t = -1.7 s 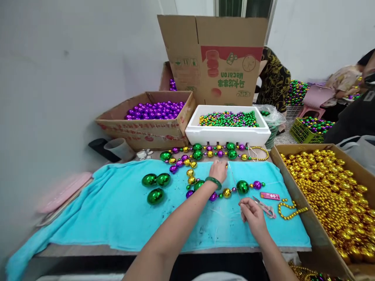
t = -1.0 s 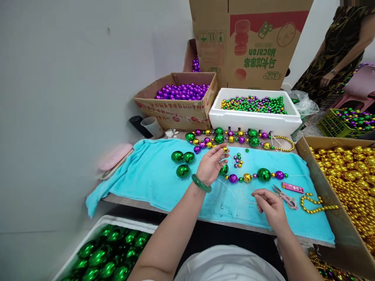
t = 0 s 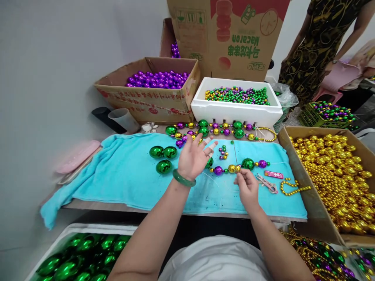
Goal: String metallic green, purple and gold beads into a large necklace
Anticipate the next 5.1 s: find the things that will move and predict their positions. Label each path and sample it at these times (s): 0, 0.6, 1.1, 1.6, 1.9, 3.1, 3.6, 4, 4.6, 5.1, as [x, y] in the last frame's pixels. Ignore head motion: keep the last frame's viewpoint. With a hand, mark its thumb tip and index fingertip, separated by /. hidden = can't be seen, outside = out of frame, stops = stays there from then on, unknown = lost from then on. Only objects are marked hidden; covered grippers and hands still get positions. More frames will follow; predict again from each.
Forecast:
long beading needle with thread: [236, 157] [232, 140] [232, 151] [243, 131] [252, 114] [224, 161] [204, 182] [206, 177] [204, 181] [210, 180]
small gold bead: [237, 169] [231, 143] [232, 165] [242, 146] [250, 132] [226, 170] [211, 187] [218, 188] [216, 192] [215, 186]
large green bead: [163, 166] [163, 166] [163, 166] [163, 166] [163, 166] [149, 164] [156, 164] [165, 162] [168, 162] [185, 169]
left hand: [195, 135]/[207, 134] [199, 138]/[213, 138] unknown
right hand: [237, 174]/[235, 174] [231, 151]/[229, 151] [232, 170]/[233, 172] [239, 151]/[241, 153] [249, 139]/[248, 144] [228, 180]/[228, 179] [214, 192]/[214, 195] [221, 193]/[221, 196] [219, 196]/[219, 199] [217, 190]/[218, 193]

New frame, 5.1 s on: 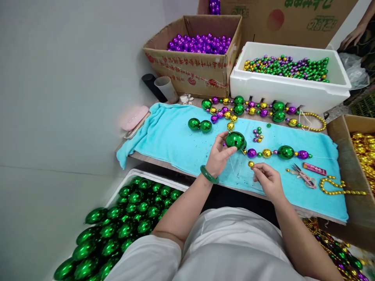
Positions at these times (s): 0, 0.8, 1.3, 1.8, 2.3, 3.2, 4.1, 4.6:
long beading needle with thread: [246, 158] [300, 129] [309, 133] [275, 146] [263, 145] [258, 145] [258, 143] [260, 132]
small gold bead: [251, 164] hidden hidden [287, 161] [278, 162] [273, 163] [268, 159] [263, 171]
large green bead: [236, 141] [299, 146] [309, 147] [282, 149] [271, 150] [266, 151] [262, 149] [264, 160]
small purple bead: hidden hidden hidden [261, 120] [251, 121] [247, 122] [255, 134] [260, 151]
left hand: [236, 149]/[230, 134] [239, 134]/[239, 135] [252, 126]/[253, 127] [259, 119]/[262, 118] [248, 121]/[254, 118] [246, 123]/[244, 120] [257, 137]/[254, 130] [266, 140]/[264, 143]
right hand: [254, 169]/[253, 171] [296, 165]/[296, 165] [304, 164]/[304, 166] [287, 166]/[285, 167] [280, 167]/[277, 169] [276, 168]/[273, 170] [271, 165]/[270, 162] [272, 167]/[270, 166]

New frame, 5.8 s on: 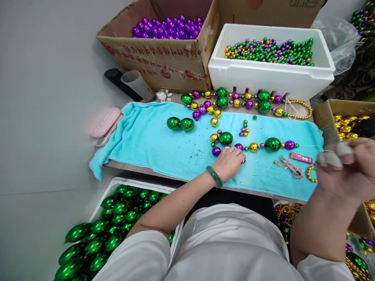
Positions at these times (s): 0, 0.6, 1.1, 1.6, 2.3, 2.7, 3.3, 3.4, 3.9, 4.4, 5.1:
long beading needle with thread: hidden [271, 148] [239, 143] [240, 144] [240, 146] [240, 146] [230, 153] [229, 158] [263, 133] [264, 129] [247, 141]
small purple bead: [244, 160] [234, 161] stops
medium gold bead: [214, 122] [215, 122] [219, 118] [213, 119] [220, 128] [220, 128] [219, 140] [222, 149] [268, 150] [272, 149] [256, 152]
left hand: [242, 161]/[243, 160] [216, 125]/[217, 118] [215, 116]/[219, 111] [209, 119]/[217, 119] [221, 130]/[224, 121] [218, 127]/[223, 126] [215, 144]/[218, 133] [222, 157]/[225, 144] [233, 131]/[234, 130] [245, 121]/[248, 120] [224, 116]/[230, 114]
right hand: [353, 148]/[357, 150] [274, 158]/[271, 156] [255, 160]/[251, 161] [255, 160]/[252, 161] [253, 161]/[251, 163] [253, 159]/[251, 161] [246, 164]/[243, 166] [242, 166]/[239, 168] [271, 159]/[271, 159] [273, 158]/[273, 159] [262, 160]/[260, 162]

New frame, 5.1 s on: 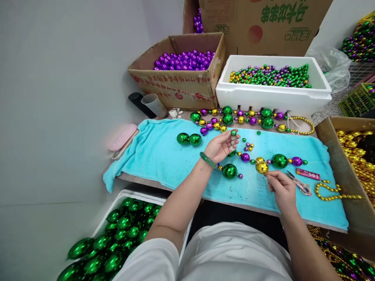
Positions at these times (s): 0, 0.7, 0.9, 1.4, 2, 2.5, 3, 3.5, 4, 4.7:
long beading needle with thread: [253, 155] [249, 153] [253, 154] [248, 156] [238, 157] [241, 159] [261, 142] [270, 140] [250, 147] [246, 149]
medium gold bead: [262, 167] [258, 165] [261, 164] [259, 164] [252, 171] [251, 169] [269, 165] [279, 165] [266, 167] [261, 166]
small green bead: [234, 133] [238, 139] [256, 156] [252, 158] [245, 163] [244, 162] [266, 157] [275, 158] [259, 160] [254, 159]
medium purple bead: [204, 130] [204, 130] [207, 130] [215, 128] [218, 140] [229, 147] [263, 148] [273, 148] [253, 152] [248, 152]
small gold bead: hidden hidden hidden hidden hidden hidden hidden hidden [241, 130] [239, 139]
left hand: [230, 133]/[237, 131] [238, 140]/[237, 137] [224, 132]/[222, 129] [218, 134]/[213, 124] [220, 146]/[219, 136] [227, 153]/[234, 148] [237, 142]/[241, 137] [255, 144]/[257, 144] [237, 128]/[239, 130] [241, 141]/[236, 132]
right hand: [268, 175]/[266, 177] [262, 173]/[261, 174] [265, 172]/[264, 173] [264, 174]/[262, 175] [259, 178]/[257, 179] [256, 176]/[255, 179] [272, 170]/[271, 172] [281, 173]/[281, 173] [272, 175]/[271, 177] [265, 175]/[265, 175]

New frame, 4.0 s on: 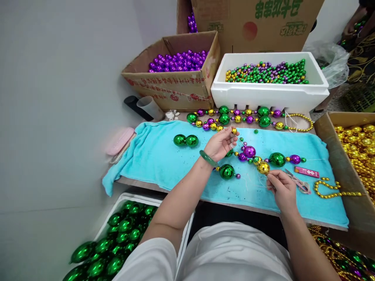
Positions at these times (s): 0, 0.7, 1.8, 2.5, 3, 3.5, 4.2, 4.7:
long beading needle with thread: [246, 148] [242, 150] [251, 149] hidden hidden [240, 163] [244, 166] [249, 170]
medium gold bead: [263, 167] [259, 166] [246, 179] [236, 180] [230, 180] stops
small green bead: [256, 160] [252, 159] [249, 173] [244, 177] [240, 180] stops
medium purple bead: [250, 152] [245, 152] [251, 166] [249, 174] [248, 179] stops
small gold bead: [234, 131] [235, 139] hidden [253, 174] [259, 183] stops
large green bead: [192, 141] [192, 141] [192, 141] [192, 141] [194, 141] [206, 143] [218, 153] [224, 155]
left hand: [232, 128]/[234, 130] [236, 141]/[231, 133] [247, 136]/[246, 129] [250, 183]/[248, 177] [195, 147]/[197, 135] [209, 153]/[206, 136] [218, 165]/[214, 139] [225, 165]/[222, 145]
right hand: [269, 175]/[268, 177] [262, 175]/[262, 175] [254, 162]/[254, 164] unknown

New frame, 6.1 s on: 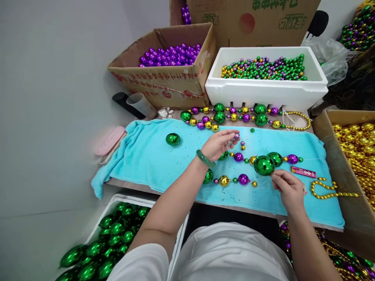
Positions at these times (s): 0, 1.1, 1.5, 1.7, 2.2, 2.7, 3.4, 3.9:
long beading needle with thread: [255, 156] [244, 155] [244, 157] [243, 157] [240, 156] [241, 157] [245, 160] [251, 156]
large green bead: [264, 165] [256, 166] [255, 164] [254, 165] [252, 169] [252, 170] [252, 169] [258, 170]
small purple bead: [237, 137] [247, 157] [246, 156] [246, 155] [244, 157] [243, 159] [244, 158] [253, 159]
medium gold bead: [215, 127] hidden hidden [218, 130] [221, 135] [221, 136] [237, 151] [250, 152]
left hand: [236, 135]/[240, 134] [227, 134]/[227, 129] [219, 134]/[220, 128] [221, 134]/[221, 128] [215, 135]/[221, 133] [215, 136]/[222, 135] [235, 155]/[233, 144] [249, 144]/[249, 143]
right hand: [273, 175]/[272, 178] [263, 174]/[262, 177] [262, 172]/[261, 176] [262, 173]/[261, 176] [262, 177]/[260, 181] [263, 179]/[261, 183] [259, 177]/[260, 176] [262, 177]/[262, 171]

